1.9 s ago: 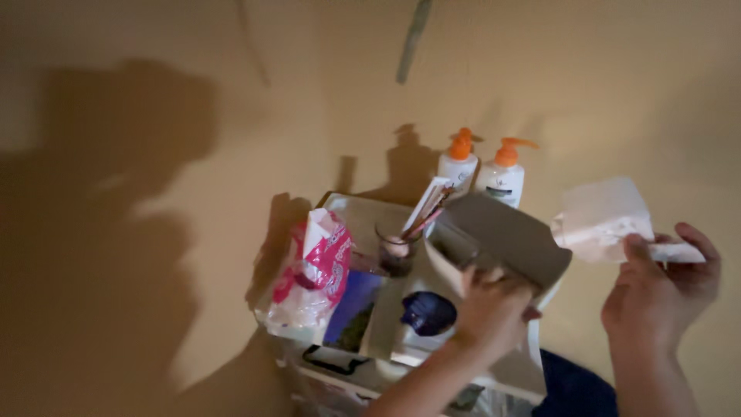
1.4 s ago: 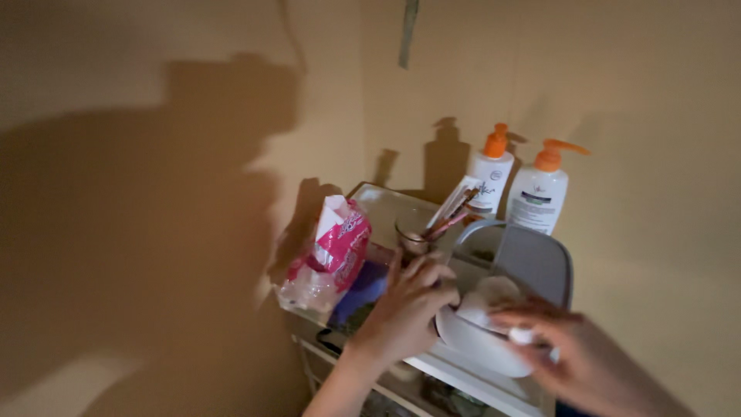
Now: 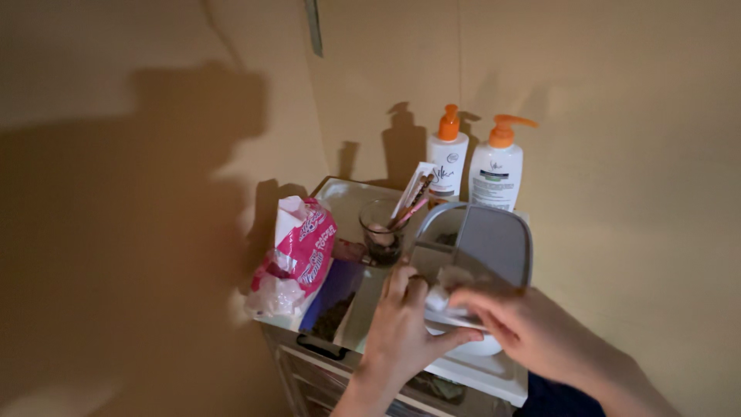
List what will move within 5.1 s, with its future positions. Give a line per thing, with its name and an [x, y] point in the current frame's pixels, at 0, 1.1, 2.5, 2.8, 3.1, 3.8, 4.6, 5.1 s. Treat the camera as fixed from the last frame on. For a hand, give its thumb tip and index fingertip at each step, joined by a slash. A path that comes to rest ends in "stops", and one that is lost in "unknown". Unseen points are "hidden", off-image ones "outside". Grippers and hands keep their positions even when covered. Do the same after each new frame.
white organizer box with gray hinged lid: [472, 269] [482, 276] [484, 278] [479, 278] [477, 280] [473, 279] [472, 278] [473, 297]
crumpled white tissue: [446, 292] [508, 304] [546, 282] [543, 277] [541, 278] [548, 306] [503, 214] [496, 207]
left hand: [475, 342]/[424, 291] [501, 332]/[464, 264] [491, 257]/[467, 252] [484, 262]/[465, 257] [452, 248]/[460, 246] [428, 254]/[434, 250] [417, 261]/[410, 249] [411, 291]/[402, 269]
right hand: [478, 319]/[453, 298] [543, 294]/[517, 259] [545, 259]/[532, 240] [538, 273]/[523, 249] [539, 290]/[517, 262] [538, 280]/[540, 265] [513, 224]/[527, 199] [502, 231]/[506, 211]

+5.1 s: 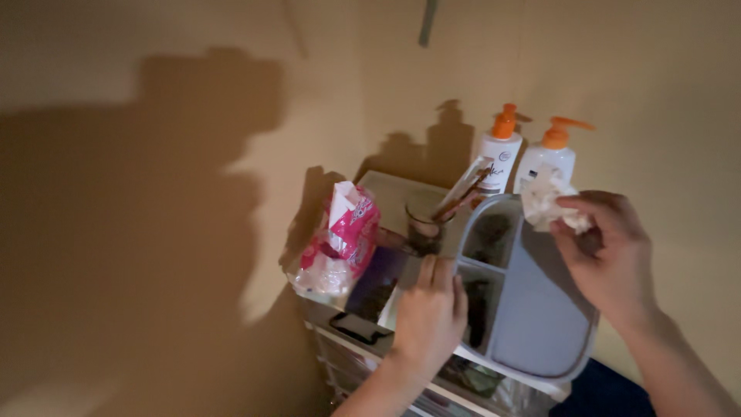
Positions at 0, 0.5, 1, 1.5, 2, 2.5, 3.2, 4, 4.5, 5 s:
white organizer box with gray hinged lid: [523, 290] [527, 288] [510, 271] [512, 272] [517, 275] [527, 281] [523, 278] [509, 271] [505, 268] [530, 268]
crumpled white tissue: [551, 202] [555, 195] [576, 231] hidden hidden hidden hidden [559, 257] hidden hidden
left hand: [458, 280]/[450, 258] [461, 285]/[452, 259] [452, 251]/[443, 239] [460, 241]/[455, 237] [458, 232]/[460, 232] [563, 285]/[555, 267] [546, 241]/[527, 232] [500, 212]/[491, 216] [496, 211]/[488, 216] [517, 227]/[511, 222]
right hand: [556, 225]/[562, 206] [583, 224]/[572, 202] [594, 222]/[577, 212] [560, 265]/[521, 253] [581, 252]/[572, 242] [584, 265]/[573, 253] [585, 259]/[576, 249] [593, 277]/[575, 256] [534, 233]/[555, 225] [539, 269]/[533, 248]

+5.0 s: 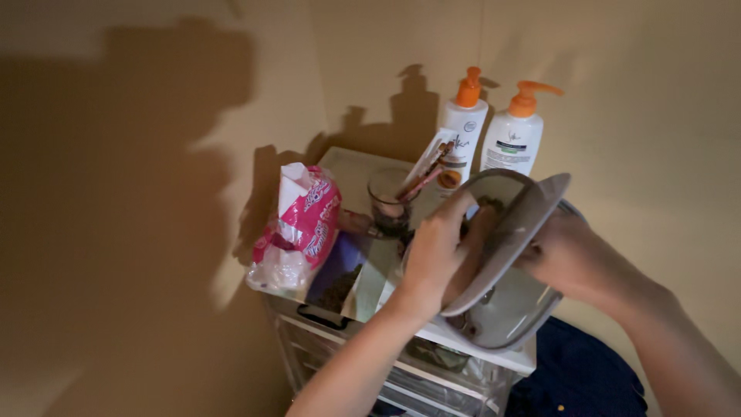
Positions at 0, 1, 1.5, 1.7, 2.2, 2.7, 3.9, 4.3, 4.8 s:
crumpled white tissue: hidden hidden [591, 257] [593, 254] [588, 260] [609, 265] outside outside outside
bunch of metal hinges: [476, 287] [502, 291] [593, 215] [593, 210] [567, 219] [572, 230] outside outside hidden
left hand: [485, 212]/[479, 206] [471, 217]/[472, 214] [482, 208]/[470, 205] [492, 221]/[487, 208] [517, 249]/[500, 233] [558, 224]/[553, 218] outside outside outside
right hand: [511, 254]/[505, 232] [509, 275]/[493, 267] [598, 228]/[589, 203] [605, 219]/[586, 206] [569, 238]/[571, 226] [560, 262]/[589, 233] outside outside outside

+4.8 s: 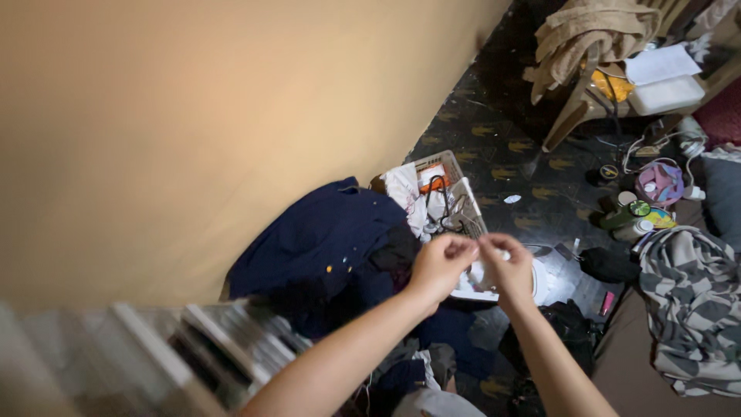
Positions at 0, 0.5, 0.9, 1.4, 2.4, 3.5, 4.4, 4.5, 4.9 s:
crumpled white tissue: [483, 273] [351, 312] outside outside hidden hidden hidden hidden hidden
left hand: [476, 250]/[474, 249] [267, 334]/[271, 295] outside outside outside outside outside outside outside
right hand: [484, 244]/[483, 242] [356, 258]/[354, 261] outside outside/[35, 407] outside outside outside outside outside

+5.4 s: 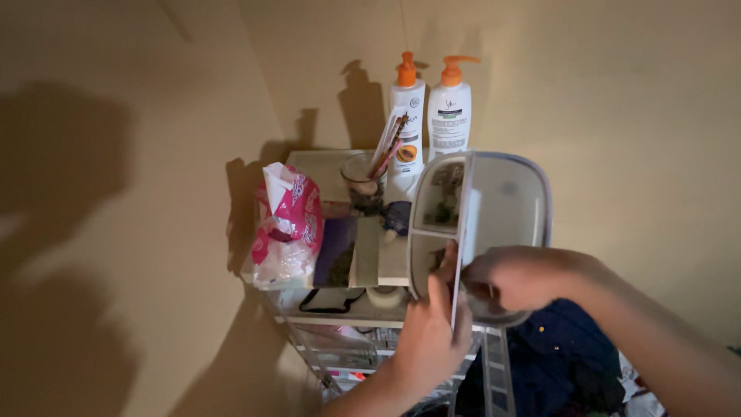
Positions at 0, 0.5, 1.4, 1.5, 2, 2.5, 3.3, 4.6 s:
crumpled white tissue: hidden [506, 260] [479, 255] [488, 256] [482, 277] hidden hidden hidden
left hand: [461, 302]/[443, 248] [456, 291]/[442, 262] [466, 271]/[455, 264] [463, 271]/[453, 265] [461, 274]/[452, 262] [486, 336]/[453, 264] [486, 334]/[453, 267] [482, 330]/[440, 270]
right hand: [494, 299]/[487, 298] [510, 253]/[491, 239] [501, 270]/[505, 252] [514, 254]/[505, 236] [507, 290]/[495, 279] [492, 225]/[480, 197] [464, 314]/[474, 315] [459, 284]/[455, 280]

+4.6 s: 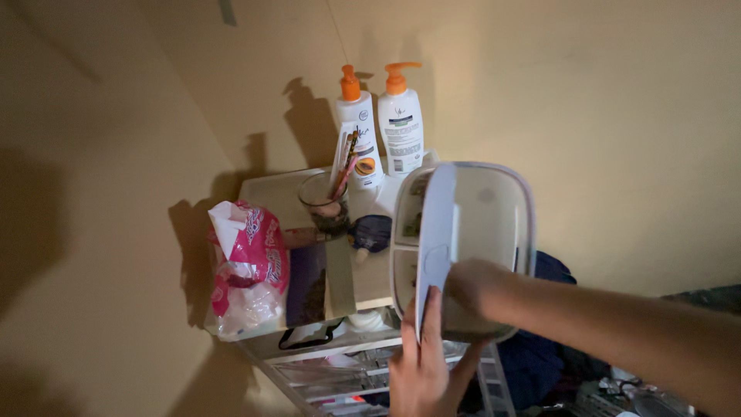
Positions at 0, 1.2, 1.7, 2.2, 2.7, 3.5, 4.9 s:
white organizer box with gray hinged lid: [463, 250] [445, 241] [449, 242] [450, 238] stops
left hand: [482, 342]/[429, 289] [482, 329]/[406, 285] [486, 329]/[411, 274] [486, 323]/[412, 267] [485, 327]/[409, 266] [482, 321]/[410, 263] [486, 329]/[411, 269]
right hand: [450, 291]/[445, 288] [448, 307]/[449, 303] [476, 312]/[471, 309] [445, 214]/[434, 183] [455, 291]/[443, 289] [458, 212]/[446, 184] [489, 307]/[474, 314]

